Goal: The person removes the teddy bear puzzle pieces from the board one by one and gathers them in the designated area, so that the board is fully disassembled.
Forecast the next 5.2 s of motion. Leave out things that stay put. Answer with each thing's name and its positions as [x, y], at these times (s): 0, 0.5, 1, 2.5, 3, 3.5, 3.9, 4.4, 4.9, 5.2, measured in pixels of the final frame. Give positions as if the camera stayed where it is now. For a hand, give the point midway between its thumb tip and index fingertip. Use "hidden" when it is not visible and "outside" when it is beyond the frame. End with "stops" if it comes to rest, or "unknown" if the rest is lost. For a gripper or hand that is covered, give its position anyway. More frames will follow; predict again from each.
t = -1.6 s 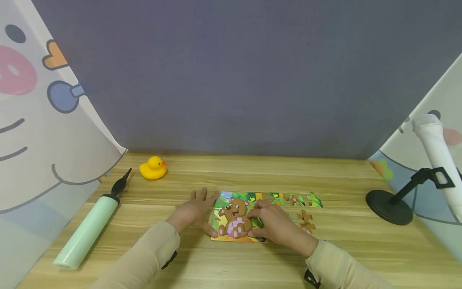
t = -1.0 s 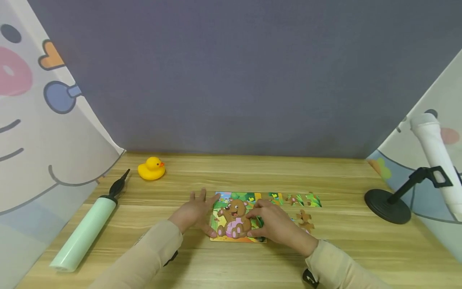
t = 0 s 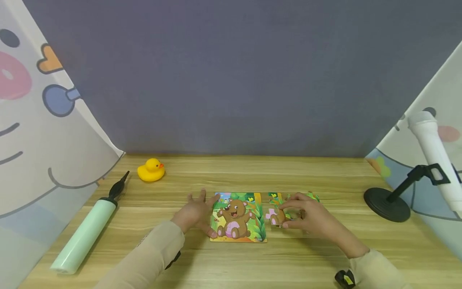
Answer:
puzzle piece with pink belly and brown foot: [276, 217] [311, 215] [328, 218] hidden [326, 219] stops
right hand: [283, 222] [320, 221] [338, 224] [287, 207] [251, 208] [230, 212] [228, 213] [229, 208] stops

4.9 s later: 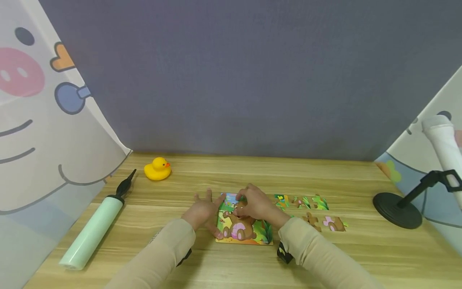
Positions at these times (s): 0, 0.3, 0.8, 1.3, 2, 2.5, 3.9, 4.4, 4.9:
blue and green corner puzzle piece: [231, 200] [233, 203] [251, 207] [279, 220] [291, 244] [291, 244] hidden hidden hidden
right hand: [234, 213] [237, 212] [255, 213] [283, 226] [297, 252] [296, 250] [232, 222] stops

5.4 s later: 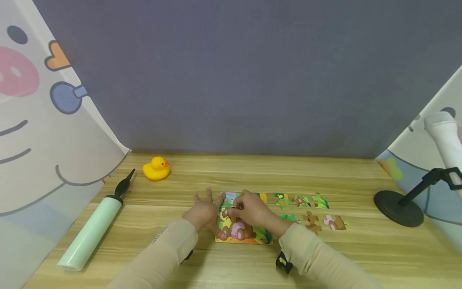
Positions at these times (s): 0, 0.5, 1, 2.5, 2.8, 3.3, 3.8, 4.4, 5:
edge puzzle piece with bear's arm: [229, 214] [235, 210] [243, 207] [286, 220] [303, 229] [320, 244] [321, 248] [319, 252] [319, 252]
right hand: [230, 219] [238, 213] [241, 215] [290, 224] [307, 234] [327, 252] [329, 258] [307, 237] [263, 232]

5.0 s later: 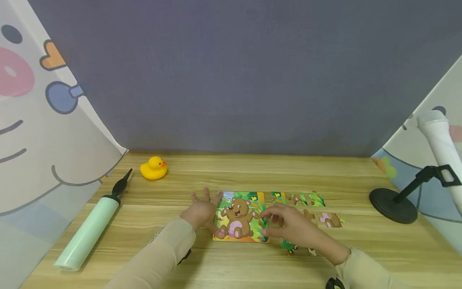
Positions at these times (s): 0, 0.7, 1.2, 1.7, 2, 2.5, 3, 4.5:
yellow corner puzzle piece with bear's foot: [222, 231] [222, 231] [224, 228] [233, 222] [233, 221] [241, 219] [264, 221] [339, 238]
right hand: [260, 230] [229, 233] [230, 235] [237, 223] [237, 226] [244, 225] [265, 226] [350, 247]

